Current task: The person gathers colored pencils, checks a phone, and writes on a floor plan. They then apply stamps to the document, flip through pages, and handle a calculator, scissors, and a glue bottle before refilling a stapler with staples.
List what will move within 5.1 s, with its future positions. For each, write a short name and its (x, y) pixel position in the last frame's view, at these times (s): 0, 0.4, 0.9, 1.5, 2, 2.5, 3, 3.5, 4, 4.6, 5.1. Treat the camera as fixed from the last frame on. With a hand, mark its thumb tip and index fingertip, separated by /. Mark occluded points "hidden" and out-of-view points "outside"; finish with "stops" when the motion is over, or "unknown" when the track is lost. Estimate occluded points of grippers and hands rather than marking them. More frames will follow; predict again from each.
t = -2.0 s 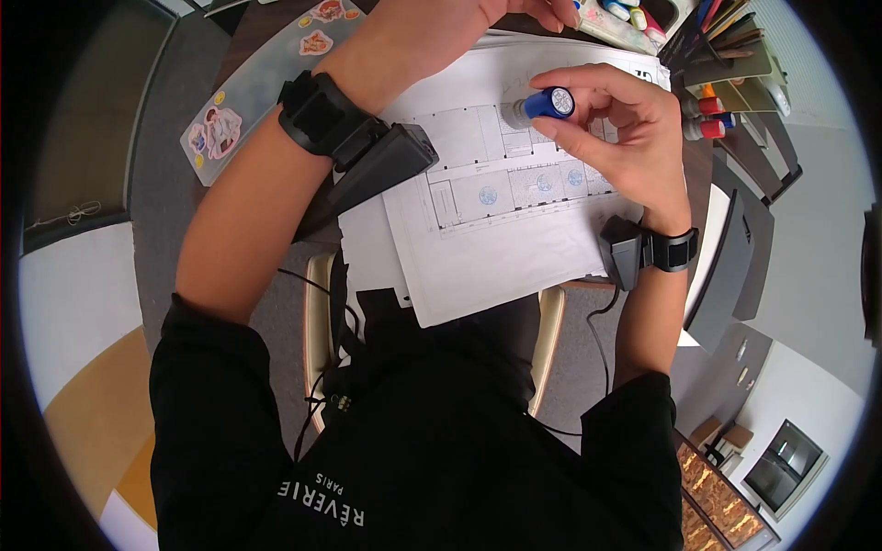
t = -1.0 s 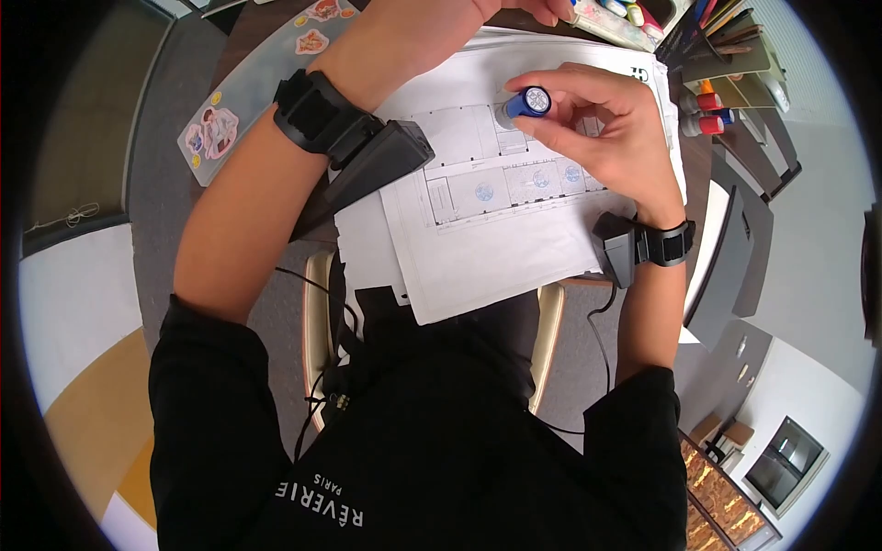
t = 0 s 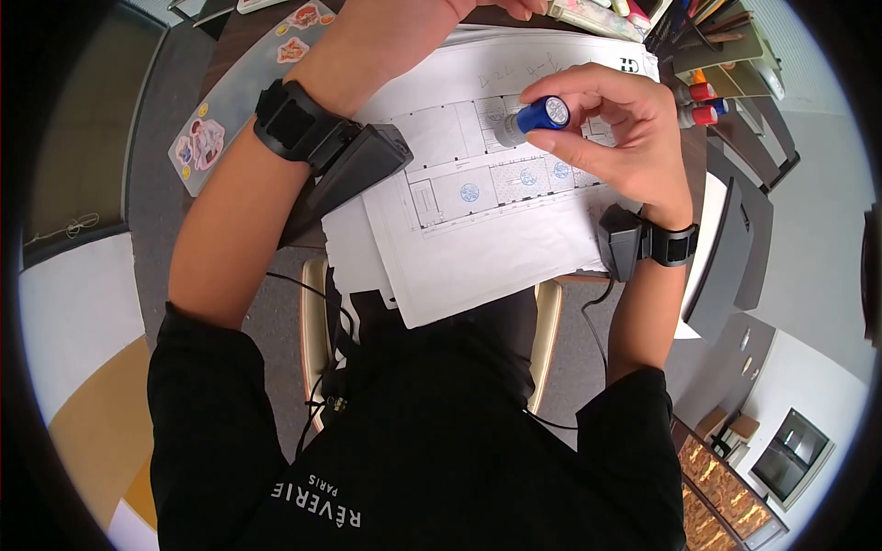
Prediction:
blue stamp: (535, 118) (522, 125) (550, 104) (570, 83) (553, 92) (499, 79) (482, 99) (472, 106) (526, 71) (494, 120) (483, 135)
right hand: (533, 138)/(528, 97) (519, 147)/(512, 111) (551, 120)/(549, 78) (578, 102)/(576, 51) (556, 108)/(554, 59) (498, 98)/(492, 58) (482, 123)/(478, 90) (472, 128)/(463, 98) (529, 90)/(523, 41) (493, 142)/(483, 112) (488, 156)/(473, 130)

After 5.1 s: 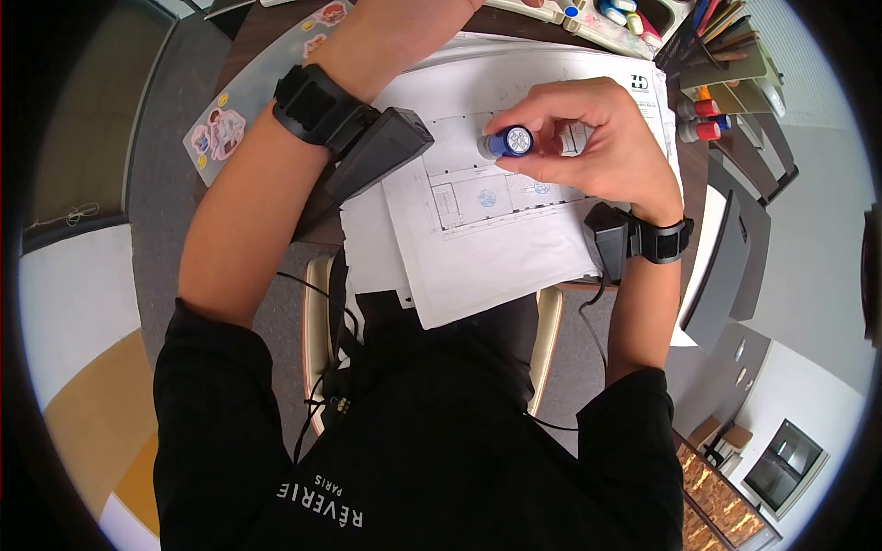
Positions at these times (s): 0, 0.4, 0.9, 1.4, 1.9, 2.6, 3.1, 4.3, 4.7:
blue stamp: (507, 142) (581, 83) (566, 82) (718, 52) (733, 75) (762, 97) (710, 53) (645, 40) (751, 73)
grey stamp cap: hidden hidden hidden (593, 2) (597, 23) (589, 5) (574, 24) (570, 29) (710, 59)
left hand: outside outside outside (629, 2)/outside (629, 42)/(635, 3) (627, 16)/outside (590, 40)/outside (588, 41)/(601, 14) outside
right hand: (510, 162)/(497, 137) (585, 107)/(583, 57) (565, 108)/(565, 56) (756, 75)/(719, 24) (762, 91)/(732, 47) (780, 115)/(763, 71) (734, 74)/(716, 37) (665, 48)/(669, 22) (771, 81)/(753, 56)

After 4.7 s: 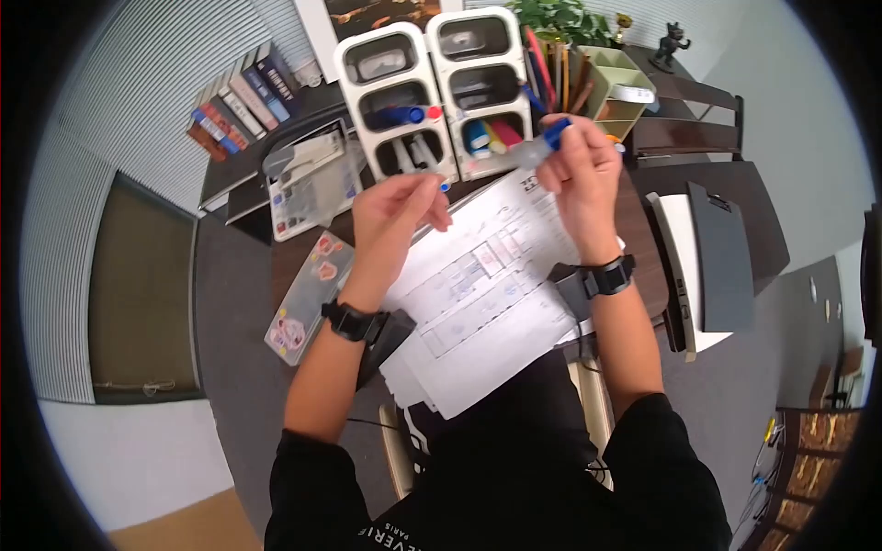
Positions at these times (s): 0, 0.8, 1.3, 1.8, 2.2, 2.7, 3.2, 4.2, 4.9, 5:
blue stamp: (550, 139) (637, 137) (626, 175) stops
grey stamp cap: (525, 154) (617, 149) (615, 187) stops
red stamp: (604, 173) (604, 173) (604, 173) (606, 173) (596, 169) (485, 183) (491, 204) (402, 285) stops
grey stamp cap: (597, 185) (597, 185) (597, 185) (598, 186) (581, 181) (460, 193) (399, 160) hidden hidden hidden
left hand: (423, 182)/(440, 176) (400, 176)/(423, 173) (405, 178)/(427, 176) (400, 180)/(424, 175) (417, 187)/(437, 179) (448, 217)/(456, 185) (371, 172)/(395, 154) (335, 163)/(363, 146) stops
right hand: (565, 128)/(546, 122) (634, 135)/(638, 122) (628, 180)/(635, 167) (610, 182)/(621, 163) (603, 181)/(616, 168) (483, 194)/(481, 169) (475, 213)/(474, 199) (395, 311)/(383, 287) (400, 309)/(389, 292) (402, 309)/(390, 291)

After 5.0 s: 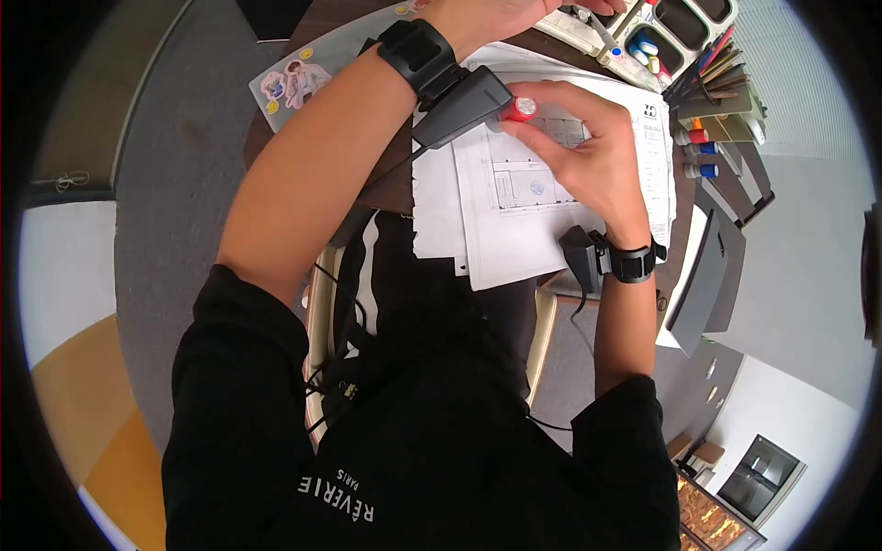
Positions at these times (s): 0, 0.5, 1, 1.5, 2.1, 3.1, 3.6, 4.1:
red stamp: (515, 110) (552, 103) (534, 113) (567, 106) (563, 106) (588, 98) (554, 122) (526, 125)
right hand: (509, 129)/(513, 99) (546, 117)/(556, 84) (530, 127)/(535, 98) (562, 119)/(577, 87) (556, 121)/(567, 93) (581, 108)/(596, 79) (547, 136)/(562, 99) (519, 142)/(528, 109)

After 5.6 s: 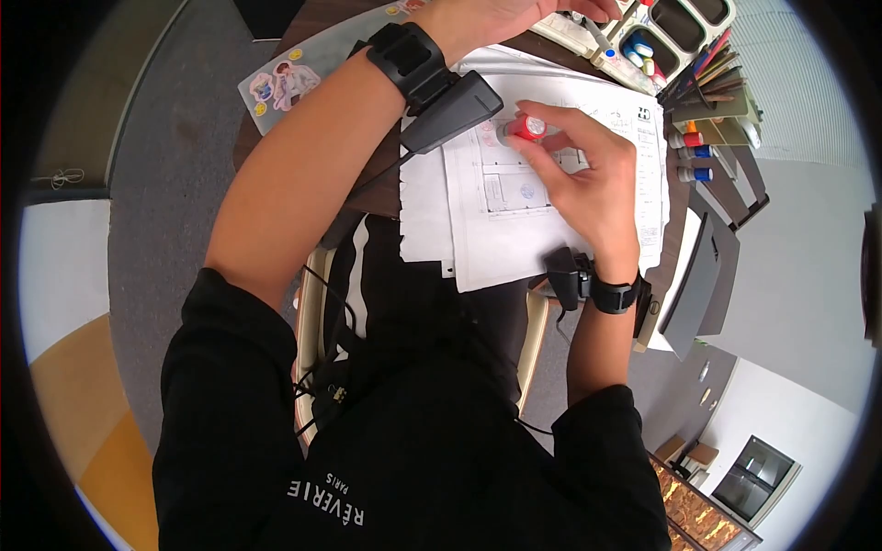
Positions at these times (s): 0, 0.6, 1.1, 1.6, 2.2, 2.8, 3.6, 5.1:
red stamp: (524, 129) (571, 121) (554, 120) (551, 125) (543, 142) (511, 150) (541, 145) (549, 140)
right hand: (517, 142)/(527, 110) (562, 132)/(579, 98) (545, 134)/(560, 102) (538, 142)/(549, 109) (534, 157)/(551, 118) (505, 163)/(514, 129) (534, 162)/(547, 125) (541, 153)/(555, 122)

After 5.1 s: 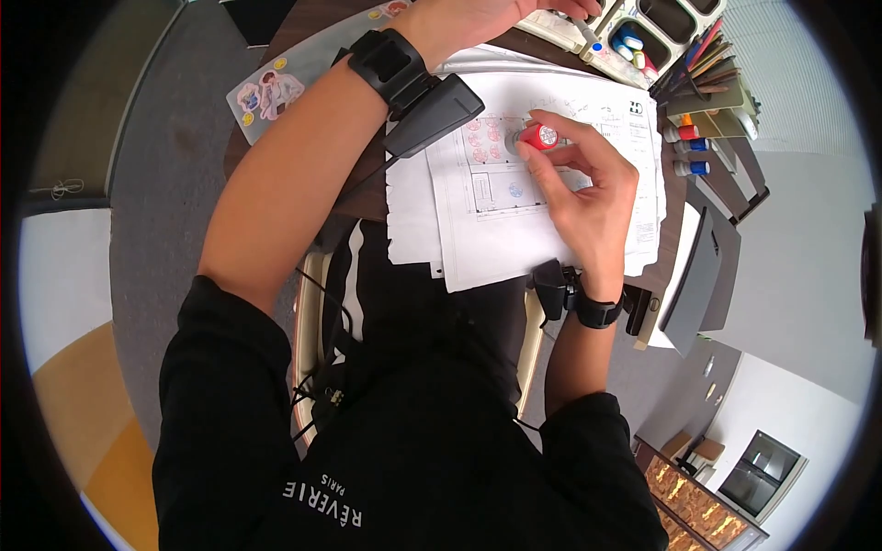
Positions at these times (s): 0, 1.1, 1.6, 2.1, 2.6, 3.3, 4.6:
red stamp: (535, 138) (561, 129) (587, 139) (695, 202) (672, 198) (673, 217) (570, 183)
grey stamp cap: hidden hidden outside (650, 96) (648, 138) (653, 82) (635, 46)
left hand: outside outside outside (647, 110)/(659, 84) (640, 159)/(656, 128) (654, 83)/(654, 75) (630, 43)/(638, 39)
right hand: (527, 151)/(540, 119) (554, 141)/(567, 110) (573, 150)/(592, 125) (712, 226)/(700, 193) (693, 213)/(678, 180) (691, 223)/(681, 194) (560, 195)/(595, 157)

